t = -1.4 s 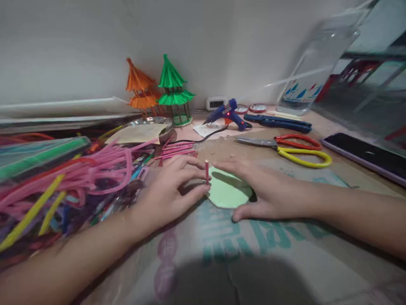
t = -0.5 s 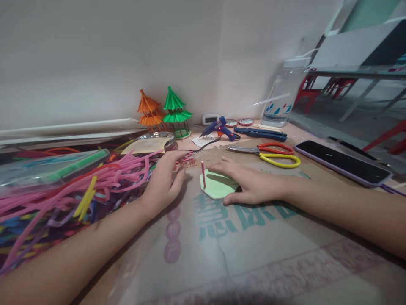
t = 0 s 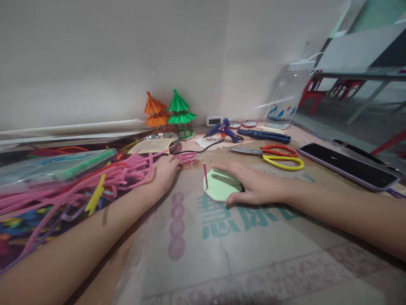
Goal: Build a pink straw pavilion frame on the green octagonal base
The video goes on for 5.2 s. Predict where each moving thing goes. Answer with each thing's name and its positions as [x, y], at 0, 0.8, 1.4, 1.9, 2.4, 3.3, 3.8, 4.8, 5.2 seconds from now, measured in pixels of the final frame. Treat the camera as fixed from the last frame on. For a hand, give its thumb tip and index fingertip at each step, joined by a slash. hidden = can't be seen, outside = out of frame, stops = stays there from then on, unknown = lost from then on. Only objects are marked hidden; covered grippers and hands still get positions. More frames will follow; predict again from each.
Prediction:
blue hot glue gun: [223, 129] [221, 129] [226, 128] [241, 126] [246, 119] [250, 124] [246, 128] [247, 129] [253, 124]
pink straw: hidden [184, 154] [192, 136] [196, 138] [181, 123] [149, 107] [148, 104] [172, 122] [188, 131]
left hand: [178, 166]/[181, 167] [177, 162]/[178, 162] [198, 144]/[199, 146] [200, 149]/[201, 158] [194, 126]/[196, 138] [163, 85]/[166, 129] [167, 98]/[169, 119] [187, 129]/[184, 134] [189, 139]/[202, 140]
right hand: [223, 207]/[211, 168] [231, 137]/[231, 127] [222, 135]/[226, 138] [222, 133]/[224, 140] [231, 125]/[227, 134] [231, 132]/[226, 143] [229, 137]/[225, 147] [228, 136]/[225, 146] [234, 132]/[225, 142]

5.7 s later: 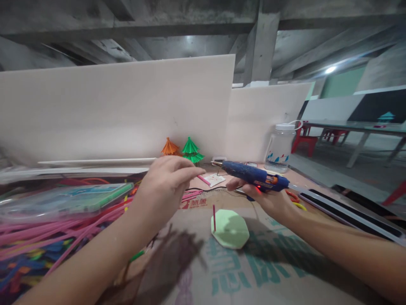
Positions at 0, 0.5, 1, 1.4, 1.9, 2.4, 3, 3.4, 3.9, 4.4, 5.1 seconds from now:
blue hot glue gun: [255, 177] [258, 192] [256, 194] [257, 188] [255, 188] [255, 188] [256, 187] [236, 168] [221, 169] [223, 172] [223, 172]
pink straw: [200, 177] [191, 170] [191, 170] [194, 173] [194, 173] [194, 173] [195, 173] [195, 165] [195, 178] [203, 187] [231, 212]
left hand: [194, 174]/[205, 175] [186, 166]/[197, 167] [177, 164]/[193, 163] [187, 171]/[196, 172] [188, 171]/[197, 172] [188, 171]/[197, 173] [188, 171]/[197, 173] [188, 170]/[194, 166] [201, 183]/[203, 178] [209, 182]/[206, 193] [214, 229]/[209, 189]
right hand: [241, 183]/[233, 188] [236, 208]/[231, 199] [233, 208]/[240, 205] [238, 201]/[242, 195] [237, 202]/[241, 196] [234, 200]/[242, 197] [233, 197]/[241, 195] [229, 175]/[233, 183] [220, 176]/[223, 174] [236, 171]/[237, 174] [227, 194]/[233, 200]

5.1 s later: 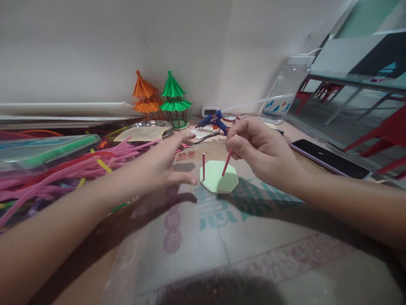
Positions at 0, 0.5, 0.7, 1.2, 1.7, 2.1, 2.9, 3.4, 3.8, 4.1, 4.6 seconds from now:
green octagonal base: [219, 176] [219, 178] [218, 178] [218, 179] [218, 179] [218, 179] [218, 179] [218, 179] [218, 180] [218, 181] [214, 169]
pink straw: [228, 159] [225, 172] [223, 173] [220, 176] [221, 177] [221, 177] [221, 178] [221, 178] [221, 178] [221, 177] [218, 168]
left hand: [203, 179]/[199, 138] [210, 194]/[215, 167] [213, 193]/[212, 171] [211, 191]/[211, 174] [212, 192]/[213, 176] [212, 191]/[211, 176] [212, 191]/[212, 176] [212, 191]/[211, 176] [212, 191]/[212, 174] [212, 191]/[212, 174] [211, 182]/[205, 168]
right hand: [225, 136]/[231, 146] [221, 162]/[225, 169] [218, 163]/[222, 168] [215, 166]/[218, 170] [217, 167]/[219, 171] [217, 168]/[219, 171] [216, 172]/[219, 174] [216, 172]/[218, 175] [216, 171]/[218, 174] [217, 174]/[216, 171] [233, 145]/[224, 144]

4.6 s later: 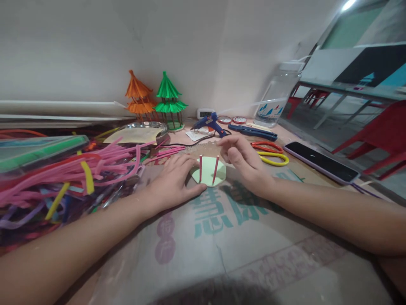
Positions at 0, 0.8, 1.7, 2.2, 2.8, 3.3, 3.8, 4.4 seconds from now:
green octagonal base: [209, 171] [208, 171] [214, 177] [211, 175] [196, 193] stops
pink straw: [200, 169] [200, 169] [199, 167] [195, 157] [191, 161] stops
pink straw: [215, 170] [215, 170] [211, 176] [197, 168] [179, 168] stops
pink straw: hidden hidden [164, 138] [155, 114] [155, 116] [160, 134] [158, 128] [143, 105]
left hand: [206, 185]/[200, 171] [162, 151]/[170, 153] [161, 144]/[167, 144] [164, 125]/[161, 119] [168, 105]/[160, 123] [165, 132]/[161, 143] [164, 123]/[159, 133] [151, 86]/[147, 109]
right hand: [228, 147]/[219, 146] [216, 154]/[208, 154] [227, 188]/[201, 158] [211, 199]/[202, 160] [209, 188]/[207, 175] [206, 197]/[213, 180] [212, 168]/[216, 172] [210, 130]/[213, 127]

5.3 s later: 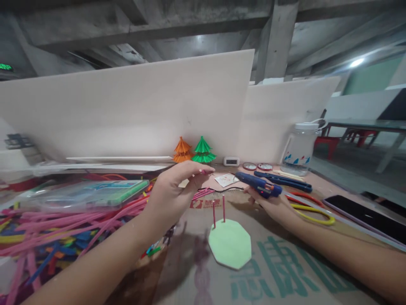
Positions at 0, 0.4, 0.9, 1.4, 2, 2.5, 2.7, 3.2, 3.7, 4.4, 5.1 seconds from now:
blue hot glue gun: [259, 184] [253, 185] [251, 186] [261, 183] [279, 209] [277, 210] stops
pink straw: [204, 172] [210, 179] [211, 181] [195, 170] [198, 172] [206, 178] stops
left hand: [207, 175]/[214, 175] [216, 182]/[217, 183] [216, 182]/[212, 154] [197, 156]/[187, 147] [199, 161]/[188, 158] [203, 169]/[197, 166] [203, 170]/[196, 167] [203, 170]/[197, 167] [211, 169]/[197, 167] stops
right hand: [248, 186]/[246, 192] [246, 189]/[246, 197] [244, 192]/[247, 199] [248, 186]/[247, 188] [254, 220]/[259, 213] [257, 223]/[260, 204] [255, 224]/[257, 205] [256, 224]/[257, 205] [256, 223]/[257, 206] [255, 225]/[258, 207] [253, 223]/[258, 206]

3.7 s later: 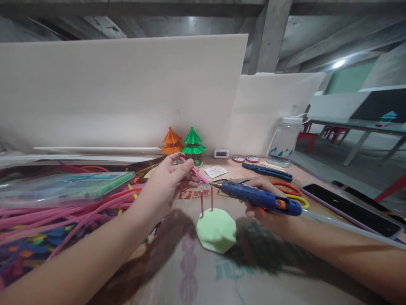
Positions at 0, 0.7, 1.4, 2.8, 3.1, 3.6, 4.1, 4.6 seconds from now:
green octagonal base: [216, 230] [216, 230] [216, 230] [216, 230] [217, 229] [231, 218] stops
blue hot glue gun: [259, 197] [261, 198] [260, 197] [229, 165] stops
pink straw: [211, 198] [211, 198] [211, 198] [211, 198] [211, 198] [223, 194] stops
pink straw: [194, 169] [194, 170] [195, 170] [192, 165] [202, 179] [217, 201] [221, 203] [227, 205]
left hand: [200, 159]/[186, 157] [198, 159]/[185, 157] [199, 158]/[185, 157] [193, 155]/[188, 147] [208, 173]/[203, 161] [217, 201]/[227, 187] [221, 207]/[231, 192] [225, 209]/[217, 210]
right hand: [242, 210]/[244, 194] [241, 211]/[245, 195] [239, 210]/[245, 193] [235, 188]/[235, 180] [226, 265]/[223, 220] [245, 238]/[237, 210] [224, 205]/[218, 204] [225, 212]/[228, 215]

